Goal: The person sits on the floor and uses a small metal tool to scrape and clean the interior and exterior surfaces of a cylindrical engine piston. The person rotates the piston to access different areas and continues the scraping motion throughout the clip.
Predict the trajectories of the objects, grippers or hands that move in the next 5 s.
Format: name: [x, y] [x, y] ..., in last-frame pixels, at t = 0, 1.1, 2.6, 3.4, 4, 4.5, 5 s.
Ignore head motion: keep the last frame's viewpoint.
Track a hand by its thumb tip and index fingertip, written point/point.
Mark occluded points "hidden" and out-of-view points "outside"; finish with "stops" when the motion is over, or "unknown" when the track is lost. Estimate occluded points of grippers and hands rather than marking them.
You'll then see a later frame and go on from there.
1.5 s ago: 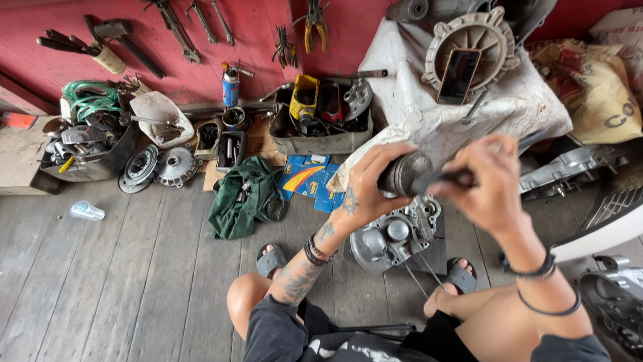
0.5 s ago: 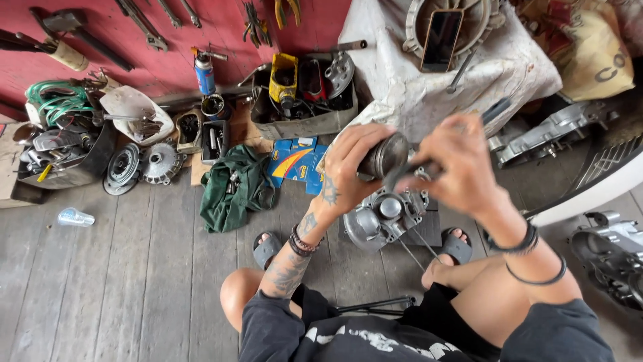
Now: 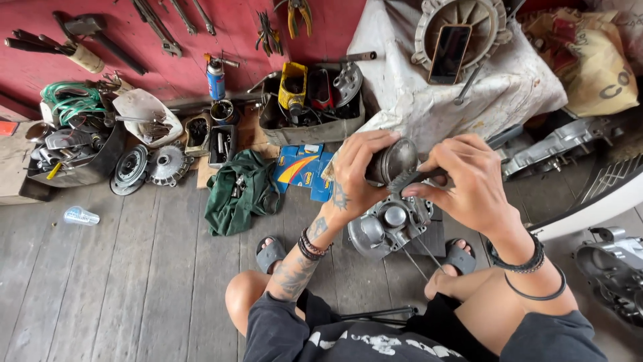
long dark metal scraper: [438, 169] [433, 172] [433, 161] [451, 168] [441, 181] [438, 184] [433, 187]
left hand: [403, 165]/[398, 137] [392, 170]/[386, 140] [398, 182]/[386, 137] [404, 190]/[398, 141] [407, 188]/[396, 140] [408, 183]/[400, 142] [405, 181]/[401, 145]
right hand: [403, 189]/[426, 171] [409, 175]/[413, 170] [408, 165]/[418, 159] [427, 177]/[430, 169] [415, 191]/[418, 179] [410, 197]/[411, 181] [403, 192]/[411, 192]

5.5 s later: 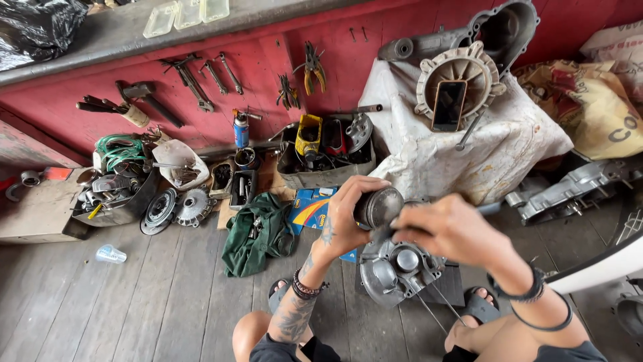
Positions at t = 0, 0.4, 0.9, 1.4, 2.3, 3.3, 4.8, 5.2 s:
cylindrical metal engine piston: [379, 208] [380, 209] [379, 202] [379, 202] [375, 209] [389, 221] [383, 221] [383, 221]
long dark metal scraper: [420, 227] [436, 194] [434, 199] [432, 194] [430, 215] [448, 199] [433, 215] [436, 212]
left hand: [391, 217]/[386, 188] [387, 221]/[385, 187] [385, 218]/[384, 182] [385, 219]/[382, 181] [386, 222]/[382, 187] [394, 234]/[399, 200] [388, 238]/[391, 200] [392, 231]/[393, 198]
right hand: [397, 234]/[399, 234] [409, 198]/[418, 199] [409, 203]/[415, 203] [408, 198]/[416, 196] [403, 224]/[408, 224] [428, 222]/[438, 200] [416, 242]/[425, 218] [418, 239]/[425, 214]

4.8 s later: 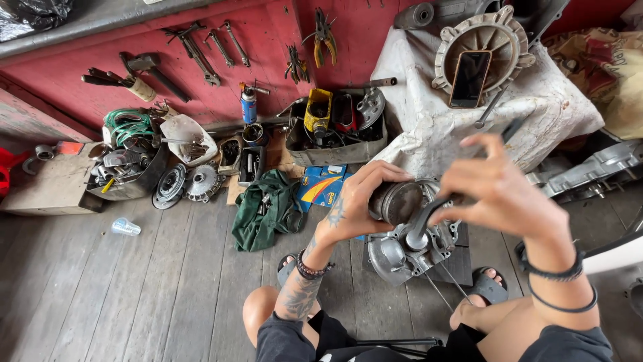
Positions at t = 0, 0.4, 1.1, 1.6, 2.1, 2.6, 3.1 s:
long dark metal scraper: [450, 197] [454, 194] [459, 192] [451, 196] [451, 195] [452, 190] [453, 180]
left hand: [400, 220]/[406, 181] [405, 213]/[408, 179] [406, 221]/[409, 180] [409, 211]/[405, 180] [412, 210]/[403, 180] [414, 212]/[409, 181] [400, 196]/[398, 174]
right hand: [431, 225]/[441, 200] [433, 222]/[441, 195] [439, 221]/[445, 195] [433, 228]/[441, 200] [429, 226]/[440, 198] [427, 217]/[438, 194] [426, 200]/[443, 180]

